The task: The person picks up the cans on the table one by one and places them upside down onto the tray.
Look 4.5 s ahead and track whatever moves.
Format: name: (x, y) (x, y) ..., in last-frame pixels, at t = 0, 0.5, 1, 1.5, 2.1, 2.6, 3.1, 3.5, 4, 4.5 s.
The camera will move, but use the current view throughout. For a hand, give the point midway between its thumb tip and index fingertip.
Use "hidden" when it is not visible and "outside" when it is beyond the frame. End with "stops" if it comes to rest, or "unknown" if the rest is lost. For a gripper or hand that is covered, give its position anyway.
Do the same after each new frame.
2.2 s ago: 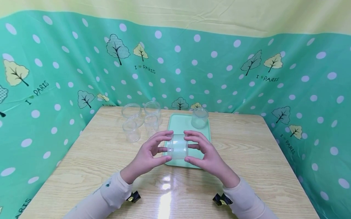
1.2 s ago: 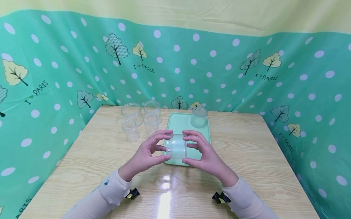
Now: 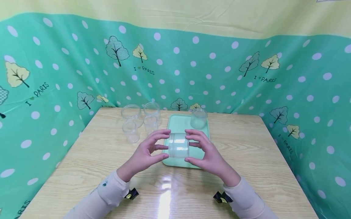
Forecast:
short clear plastic can: (179, 145) (181, 144) (183, 141) (187, 136) (184, 136) (183, 131) (180, 123) (179, 118) (177, 114) (177, 115)
left hand: (166, 148) (165, 146) (165, 151) (169, 155) (171, 162) (173, 166) (174, 167) (174, 168) (174, 170) (175, 172)
right hand: (184, 150) (186, 148) (188, 145) (192, 141) (188, 141) (186, 134) (180, 124) (177, 118) (173, 115) (173, 115)

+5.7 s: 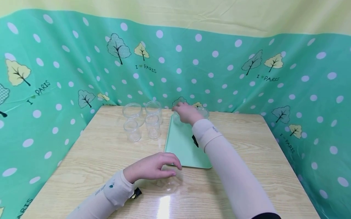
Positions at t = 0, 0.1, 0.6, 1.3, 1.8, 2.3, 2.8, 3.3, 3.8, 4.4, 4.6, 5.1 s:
right hand: (175, 113) (175, 113) (176, 115) (176, 114) (175, 116) (175, 115) (172, 114) (173, 114) (174, 117) (176, 122) (177, 124) (179, 130)

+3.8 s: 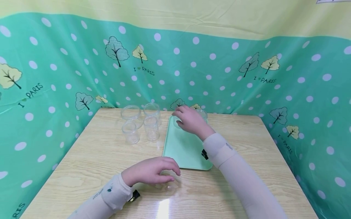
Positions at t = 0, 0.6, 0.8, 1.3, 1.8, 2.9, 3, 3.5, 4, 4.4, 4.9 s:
left hand: (174, 180) (174, 179) (174, 178) (173, 177) (173, 174) (172, 173) (172, 173) (172, 172) (171, 170) (170, 167) (171, 167)
right hand: (173, 118) (174, 123) (175, 125) (178, 132) (179, 139) (183, 150) (183, 150) (186, 150) (186, 152) (186, 155) (187, 158)

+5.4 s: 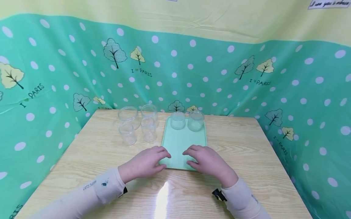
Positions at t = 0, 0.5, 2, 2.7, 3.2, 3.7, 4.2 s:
left hand: (166, 163) (163, 150) (149, 126) stops

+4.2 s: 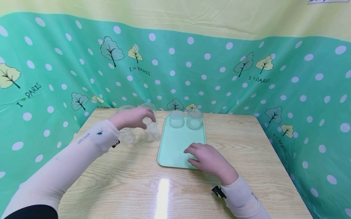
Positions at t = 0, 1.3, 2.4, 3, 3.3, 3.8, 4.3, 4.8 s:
tall narrow clear plastic can: (150, 128) (153, 123) (159, 124) (163, 127) (166, 130) (167, 131) stops
left hand: (148, 126) (147, 122) (150, 126) (151, 131) (153, 133) (154, 135) stops

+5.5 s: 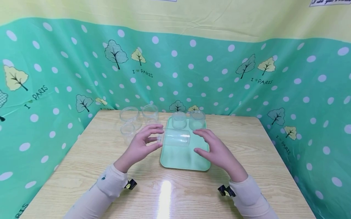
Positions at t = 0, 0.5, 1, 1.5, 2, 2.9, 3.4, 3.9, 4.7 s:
tall narrow clear plastic can: (174, 137) (179, 141) (180, 140) stops

